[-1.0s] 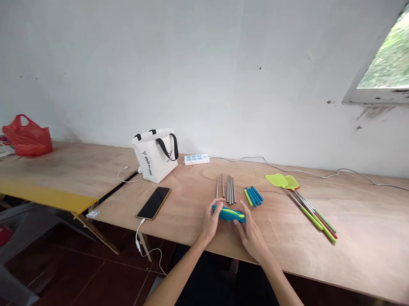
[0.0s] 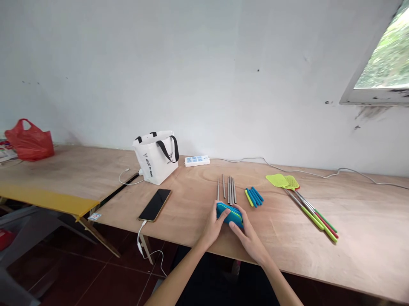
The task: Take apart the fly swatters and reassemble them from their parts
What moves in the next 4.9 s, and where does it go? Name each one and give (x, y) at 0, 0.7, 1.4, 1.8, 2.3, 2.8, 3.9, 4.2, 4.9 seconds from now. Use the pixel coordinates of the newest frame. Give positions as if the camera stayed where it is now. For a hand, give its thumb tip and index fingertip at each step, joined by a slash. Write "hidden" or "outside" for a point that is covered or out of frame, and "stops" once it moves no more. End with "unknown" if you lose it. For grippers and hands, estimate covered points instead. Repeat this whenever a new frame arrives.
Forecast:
stack of blue and lime swatter heads: (229, 215) (194, 187) (196, 184) (194, 188) (192, 189) (185, 187) stops
lime handle grips: (321, 225) (321, 225) (321, 225) (321, 225) (321, 225) (321, 225) (333, 237) (334, 236) (331, 247)
left hand: (228, 209)/(225, 206) (194, 184)/(188, 175) (205, 188)/(204, 182) (203, 197)/(200, 186) (208, 194)/(206, 182) (198, 186)/(200, 179) (203, 183)/(201, 184) (195, 179)/(198, 179) (208, 198)/(212, 200)
right hand: (235, 220)/(234, 205) (234, 222)/(233, 208) (233, 223)/(228, 214) (233, 223)/(229, 214) (284, 207)/(284, 196) (298, 213)/(295, 206) (299, 205)/(300, 206) (300, 206)/(298, 206) (297, 206)/(296, 203)

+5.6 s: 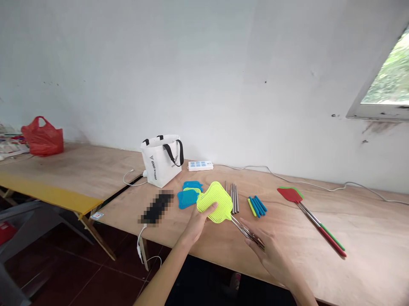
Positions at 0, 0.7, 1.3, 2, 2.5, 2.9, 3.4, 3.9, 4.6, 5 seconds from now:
lime swatter heads: (215, 202) (220, 212) (215, 203) (214, 192) (188, 193) (189, 203) stops
bunch of metal swatter rods: (245, 231) (239, 239) (236, 230) (259, 224) (255, 227) (253, 227) (253, 222) (276, 210) (294, 217) (279, 228)
lime handle grips: hidden hidden (304, 293) hidden hidden hidden (290, 297) (262, 239) (254, 224) (245, 212)
left hand: (218, 205)/(216, 195) (218, 204)/(218, 200) (213, 195)/(209, 193) (220, 188)/(215, 190) (186, 188)/(182, 191) (183, 203)/(177, 195) (216, 213)/(214, 221) (263, 242)/(264, 254) (254, 225)/(256, 238) (244, 208)/(241, 203)
right hand: (246, 238)/(238, 227) (236, 239)/(234, 242) (237, 235)/(234, 241) (258, 225)/(255, 236) (255, 228)/(251, 236) (254, 229)/(251, 234) (252, 224)/(249, 231) (279, 196)/(274, 204) (295, 190)/(289, 187) (283, 199)/(280, 207)

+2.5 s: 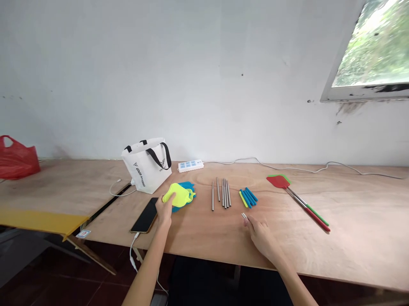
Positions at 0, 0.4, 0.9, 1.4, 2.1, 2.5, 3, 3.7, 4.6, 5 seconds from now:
lime swatter heads: (179, 196) (182, 205) (176, 207) stops
bunch of metal swatter rods: (246, 218) (245, 219) (242, 215) (261, 200) (281, 203) (268, 216) (218, 204) (215, 200) (215, 200) (215, 193)
lime handle grips: hidden hidden (273, 281) (245, 231) (237, 217) (232, 206) (231, 201) stops
pair of metal swatter rods: (297, 197) (297, 197) (297, 197) (297, 197) (297, 197) (297, 197) (297, 197) (297, 197) (297, 197) (288, 197)
red and green handle grips: (318, 218) (318, 218) (318, 218) (318, 218) (318, 218) (318, 218) (318, 218) (318, 218) (318, 218) (322, 231)
left hand: (176, 191)/(172, 194) (175, 206)/(169, 199) (206, 212)/(206, 219) (252, 232)/(255, 244) (244, 217)/(247, 230) (235, 202)/(232, 197) (217, 211)/(217, 209) (215, 218)/(215, 211) (225, 220)/(215, 198) (230, 210)/(227, 190)
right hand: (247, 219)/(245, 228) (247, 221)/(244, 226) (243, 216)/(241, 224) (264, 186)/(261, 194) (279, 177)/(275, 176) (270, 188)/(268, 196) (220, 180)/(214, 181) (235, 216)/(230, 204) (291, 203)/(288, 198) (292, 201)/(293, 201)

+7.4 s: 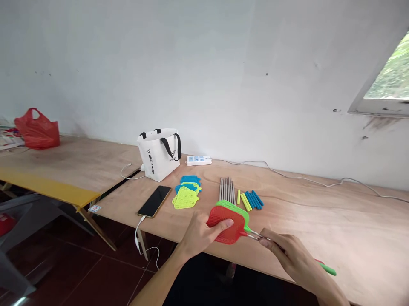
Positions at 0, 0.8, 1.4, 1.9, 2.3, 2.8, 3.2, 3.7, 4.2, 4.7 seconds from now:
red and green swatter heads: (228, 223) (183, 207) stops
pair of metal swatter rods: (257, 236) (283, 207) (267, 211) (266, 209) (266, 208) (266, 207) (266, 208) (265, 209) (265, 209) (292, 204)
red and green handle grips: (326, 268) (282, 268) (253, 269) (243, 214) (239, 195) (237, 196) (238, 192) (239, 191) (239, 190) (237, 188)
left hand: (227, 217)/(223, 227) (179, 201)/(170, 197) (268, 269)/(268, 271) unknown
right hand: (263, 239)/(267, 252) (291, 220)/(288, 229) (271, 213)/(260, 216) unknown

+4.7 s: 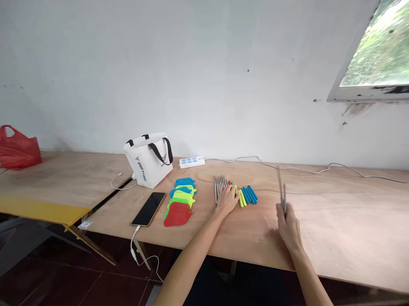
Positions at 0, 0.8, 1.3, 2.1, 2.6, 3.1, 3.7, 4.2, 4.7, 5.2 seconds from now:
pair of metal swatter rods: (282, 196) (323, 228) (289, 214) (259, 201) (245, 205) (254, 207) (233, 208) (225, 214) (232, 206) (229, 203)
left hand: (239, 192)/(238, 192) (252, 207)/(244, 187) (252, 201)/(244, 190) (236, 206)/(228, 188) (233, 192)/(237, 195) (253, 200)/(259, 207) (235, 215)/(241, 221) (229, 217)/(233, 220) (230, 221)/(234, 226) (227, 217)/(231, 222)
right hand: (277, 205)/(277, 212) (347, 205)/(328, 211) unknown

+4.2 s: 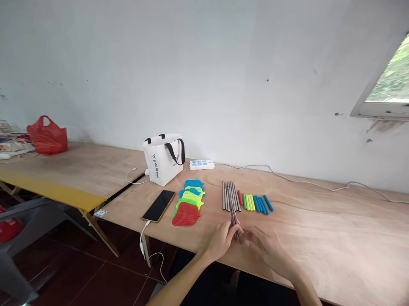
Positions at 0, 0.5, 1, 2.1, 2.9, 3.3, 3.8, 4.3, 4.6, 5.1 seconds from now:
pair of metal swatter rods: (235, 220) (242, 213) (240, 210) (233, 215) (234, 211) (234, 212) (241, 214) (236, 207) (235, 212) (231, 217)
right hand: (245, 240)/(241, 234) (246, 223)/(253, 198) (240, 209)/(247, 188) (252, 206)/(235, 197) (232, 213)/(232, 194) (231, 212)/(232, 197) (241, 210)/(248, 200) (235, 208)/(237, 198) (241, 203)/(239, 191) (235, 208)/(232, 194)

